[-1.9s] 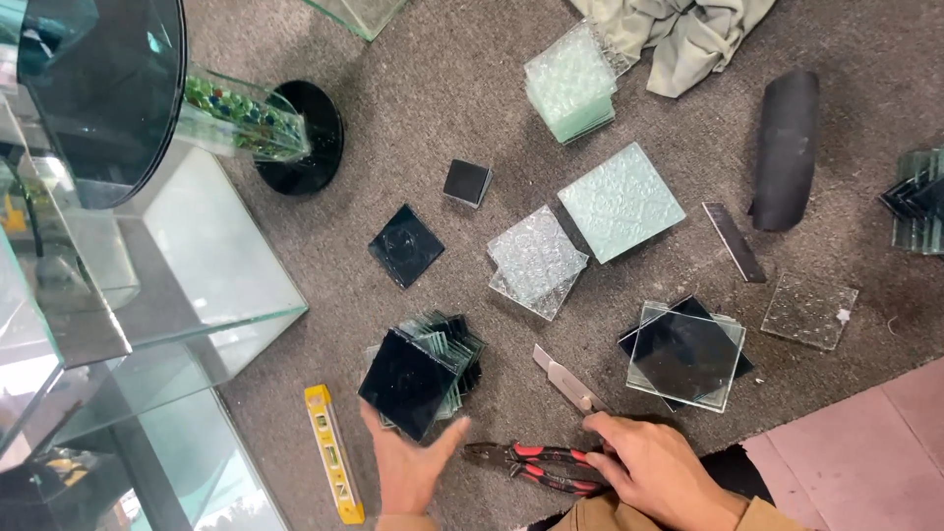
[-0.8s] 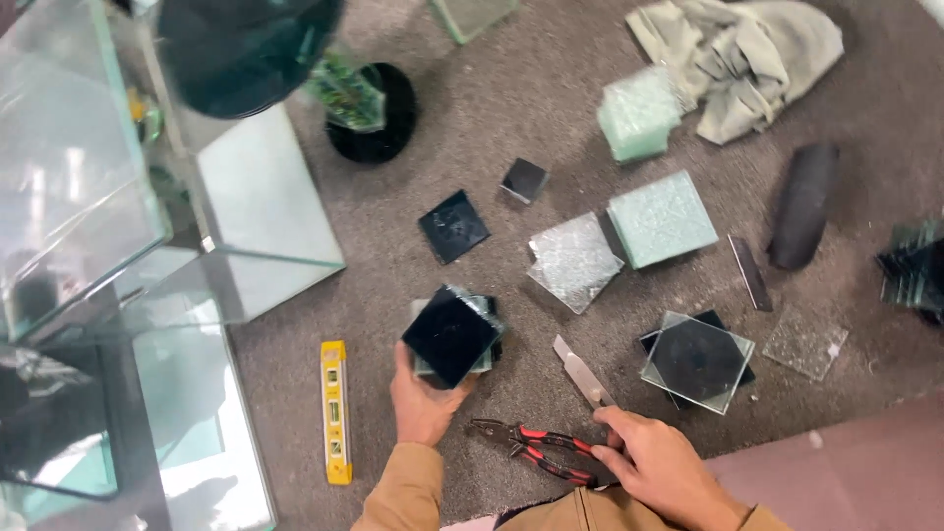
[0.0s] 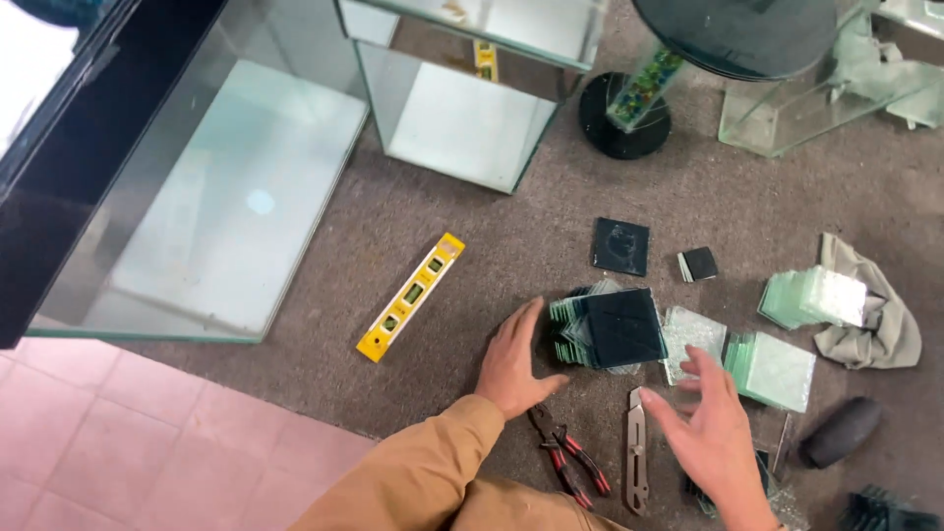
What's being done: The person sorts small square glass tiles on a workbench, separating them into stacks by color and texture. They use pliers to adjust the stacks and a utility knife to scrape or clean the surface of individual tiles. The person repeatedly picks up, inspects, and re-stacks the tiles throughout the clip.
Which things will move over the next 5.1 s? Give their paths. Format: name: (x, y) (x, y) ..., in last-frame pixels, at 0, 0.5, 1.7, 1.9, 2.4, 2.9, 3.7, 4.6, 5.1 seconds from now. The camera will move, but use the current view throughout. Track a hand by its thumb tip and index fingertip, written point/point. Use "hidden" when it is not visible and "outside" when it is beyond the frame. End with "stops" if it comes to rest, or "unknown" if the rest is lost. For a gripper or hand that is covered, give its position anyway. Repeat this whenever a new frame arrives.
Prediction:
left hand: (567, 377)/(540, 299) (574, 379)/(546, 293) (556, 375)/(533, 323) (566, 377)/(533, 293) (587, 375)/(572, 285) (584, 370)/(570, 282) (604, 371)/(576, 282) (618, 377)/(578, 279) (597, 379)/(548, 287)
right hand: (646, 392)/(688, 348) (604, 406)/(670, 362) (620, 386)/(673, 345) (602, 376)/(668, 324) (590, 366)/(668, 315) (584, 361)/(668, 307) (614, 437)/(646, 387) (669, 356)/(653, 361) (678, 372)/(663, 372)

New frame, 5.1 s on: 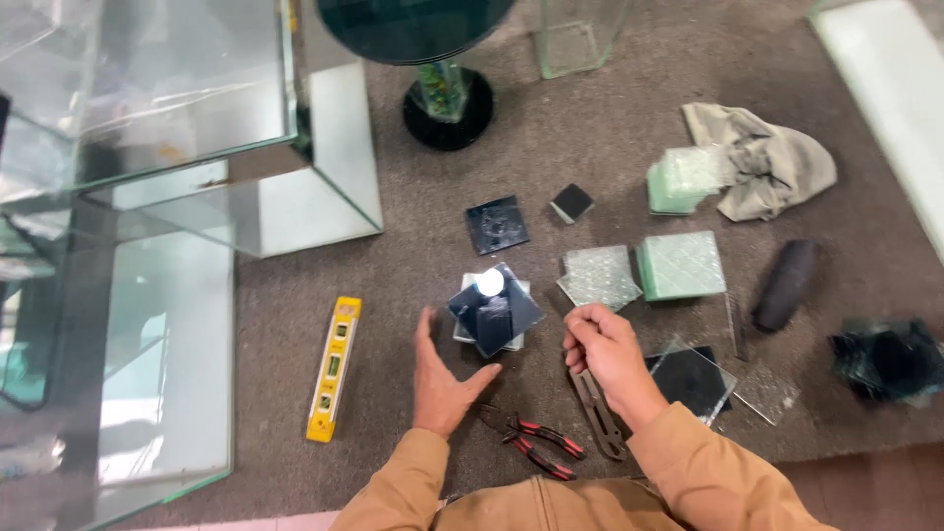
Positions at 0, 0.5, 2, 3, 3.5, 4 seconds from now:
stack of glass tiles with black top: (494, 310) (494, 310) (400, 329) (393, 419) stops
stack of dark and clear glass tiles: hidden hidden (490, 316) (489, 313) (445, 286) (433, 271)
left hand: (500, 367)/(423, 307) (512, 362)/(434, 295) (424, 361)/(367, 329) (412, 445)/(353, 412) stops
right hand: (574, 322)/(563, 327) (550, 321)/(546, 328) (488, 367)/(516, 276) (475, 352)/(499, 275) (425, 329)/(453, 249) (421, 324)/(451, 263)

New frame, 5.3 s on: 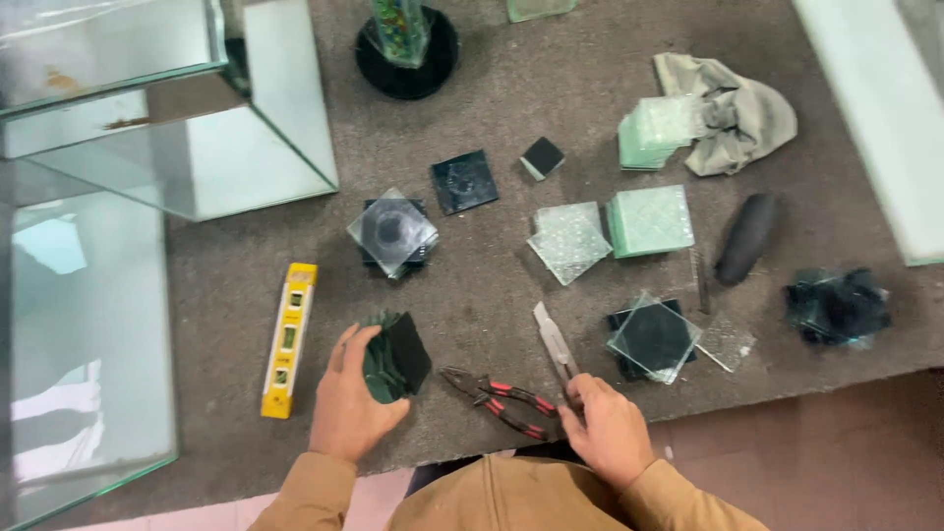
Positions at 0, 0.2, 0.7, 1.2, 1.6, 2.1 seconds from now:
stack of glass tiles with black top: (395, 357) (414, 339) (419, 330) stops
thin dark metal blade: (701, 280) (701, 280) (698, 274) (718, 271) (596, 321) (424, 393)
left hand: (405, 404)/(379, 332) (419, 385)/(406, 313) (438, 379)/(374, 302) (476, 422)/(467, 421) (571, 410)/(568, 412) (449, 411)/(449, 415)
right hand: (566, 408)/(576, 402) (669, 346)/(666, 346) (700, 301)/(711, 304) (720, 310)/(728, 292) (566, 418)/(577, 420) (546, 417)/(554, 386)

